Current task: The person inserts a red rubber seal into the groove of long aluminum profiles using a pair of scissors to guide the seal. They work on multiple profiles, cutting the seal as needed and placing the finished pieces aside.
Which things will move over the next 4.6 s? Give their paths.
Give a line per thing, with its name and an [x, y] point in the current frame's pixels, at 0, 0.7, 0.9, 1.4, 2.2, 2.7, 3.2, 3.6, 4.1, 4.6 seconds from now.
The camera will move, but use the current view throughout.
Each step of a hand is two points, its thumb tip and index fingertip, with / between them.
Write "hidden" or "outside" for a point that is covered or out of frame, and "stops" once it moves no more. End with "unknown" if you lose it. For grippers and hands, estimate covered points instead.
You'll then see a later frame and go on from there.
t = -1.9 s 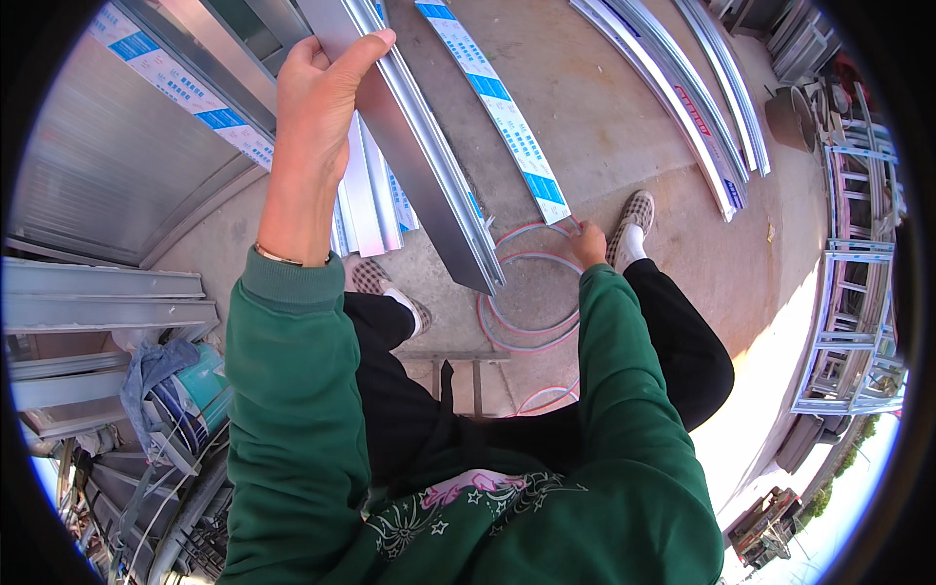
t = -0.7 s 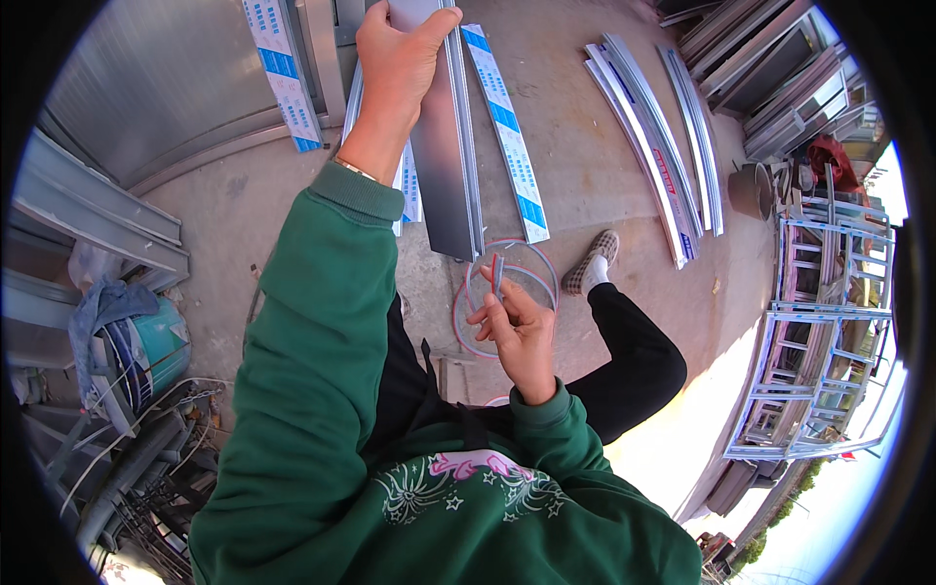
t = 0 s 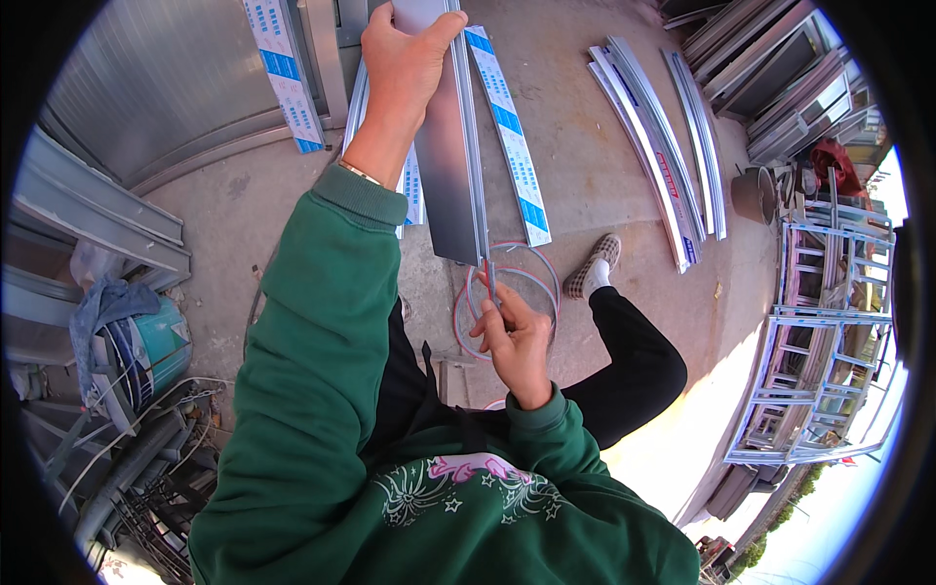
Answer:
long grey aluminum profile: [430, 35] [439, 43] [417, 31] [422, 33] [459, 54] [449, 50] [449, 48] [429, 41] [447, 45] [441, 44]
red and grey rubber seal strip: [502, 297] [505, 295] [500, 295] [499, 296] [499, 304] [495, 307] [496, 305] [495, 308] [496, 324] [497, 314]
left hand: [461, 17]/[433, 12] [472, 31]/[433, 24] [448, 19]/[405, 14] [452, 21]/[421, 22] [495, 39]/[461, 23] [479, 32]/[447, 23] [479, 36]/[442, 29] [457, 23]/[429, 27] [477, 31]/[446, 25] [473, 28]/[439, 25]
right hand: [485, 307]/[482, 279] [476, 285]/[470, 279] [486, 315]/[473, 314] [496, 328]/[473, 335] [480, 331]/[484, 325] [464, 359]/[460, 335] [489, 327]/[475, 327] [494, 331]/[473, 328] [486, 361]/[473, 355] [498, 330]/[479, 331]

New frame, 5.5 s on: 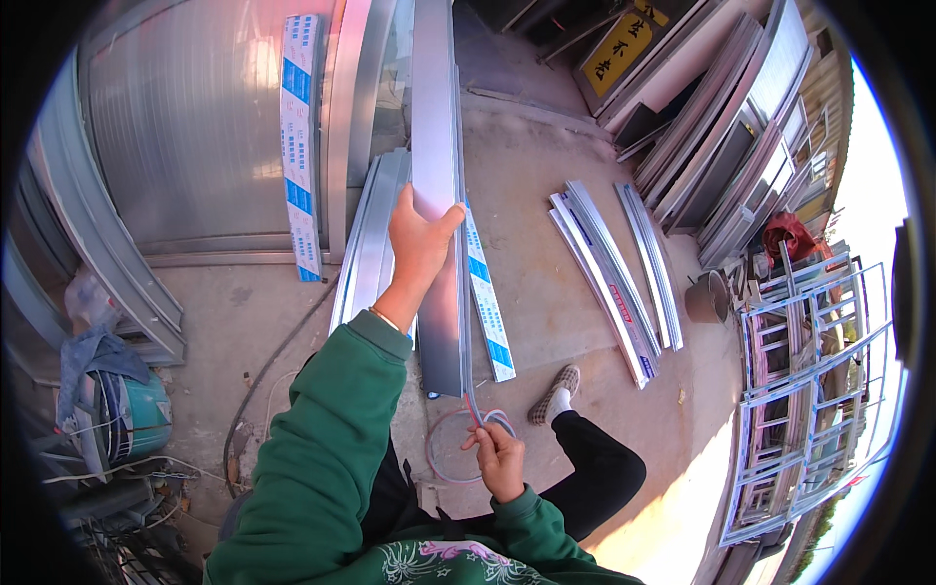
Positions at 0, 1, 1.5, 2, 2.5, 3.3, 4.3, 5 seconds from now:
long grey aluminum profile: [437, 197] [438, 198] [451, 200] [457, 201] [461, 202] [433, 212] [391, 197] [370, 203]
red and grey rubber seal strip: [471, 436] [457, 438] [454, 444] [454, 448] [450, 448] [470, 418] [475, 419] [461, 426]
black-handled scissors: hidden [433, 388] [433, 388] [433, 388] [433, 388] [433, 388] [446, 382] [497, 338]
left hand: [460, 206]/[429, 188] [460, 197]/[429, 189] [474, 212]/[432, 191] [479, 214]/[440, 192] [485, 217]/[448, 197] [460, 205]/[432, 200] [421, 201]/[403, 199] [391, 194]/[378, 195]
right hand: [478, 430]/[468, 434] [477, 405]/[466, 401] [477, 423]/[462, 425] [480, 422]/[466, 425] [479, 415]/[467, 408] [474, 397]/[474, 392] [439, 386]/[436, 391] [495, 337]/[470, 343]

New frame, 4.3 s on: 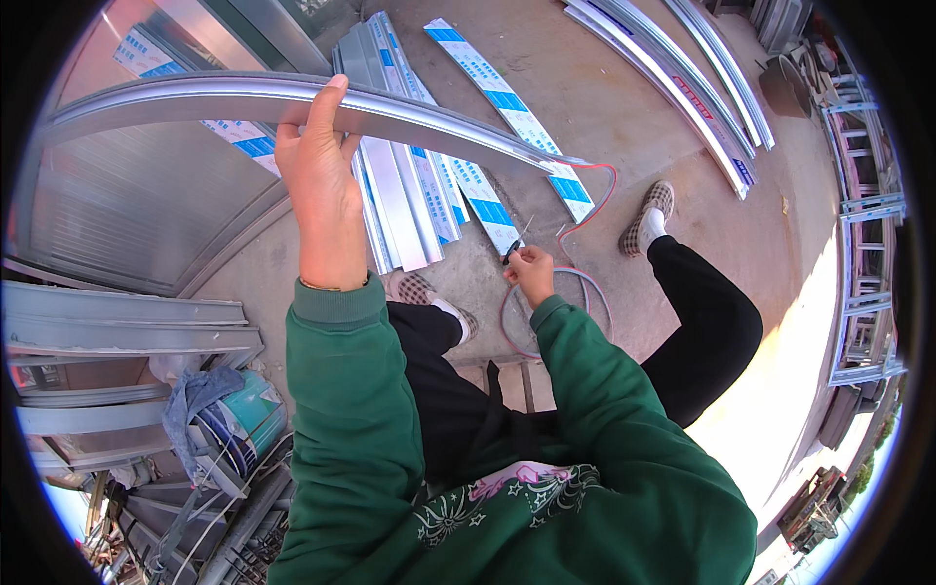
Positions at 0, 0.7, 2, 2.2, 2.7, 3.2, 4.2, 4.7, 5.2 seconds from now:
long grey aluminum profile: [300, 102] [291, 122] [296, 121] [305, 117] [291, 114] [267, 119] [281, 116] stops
red and grey rubber seal strip: [563, 278] [550, 288] [552, 303] [552, 303] [553, 293] [559, 291] [520, 346] stops
black-handled scissors: [518, 244] [540, 194] [531, 245] stops
left hand: [335, 83]/[322, 92] [302, 98]/[301, 103] [308, 96]/[302, 102] [311, 92]/[308, 101] [312, 95]/[300, 107] [266, 84]/[262, 94] [281, 77]/[272, 88] [284, 75]/[272, 83] [293, 75]/[283, 99]
right hand: [510, 253]/[510, 258] [537, 193]/[512, 207] [521, 252]/[531, 257] [523, 246]/[527, 244] [638, 169]/[604, 163] [601, 232]/[571, 217] [522, 340]/[515, 305] [523, 345]/[514, 316] [531, 343]/[521, 315]

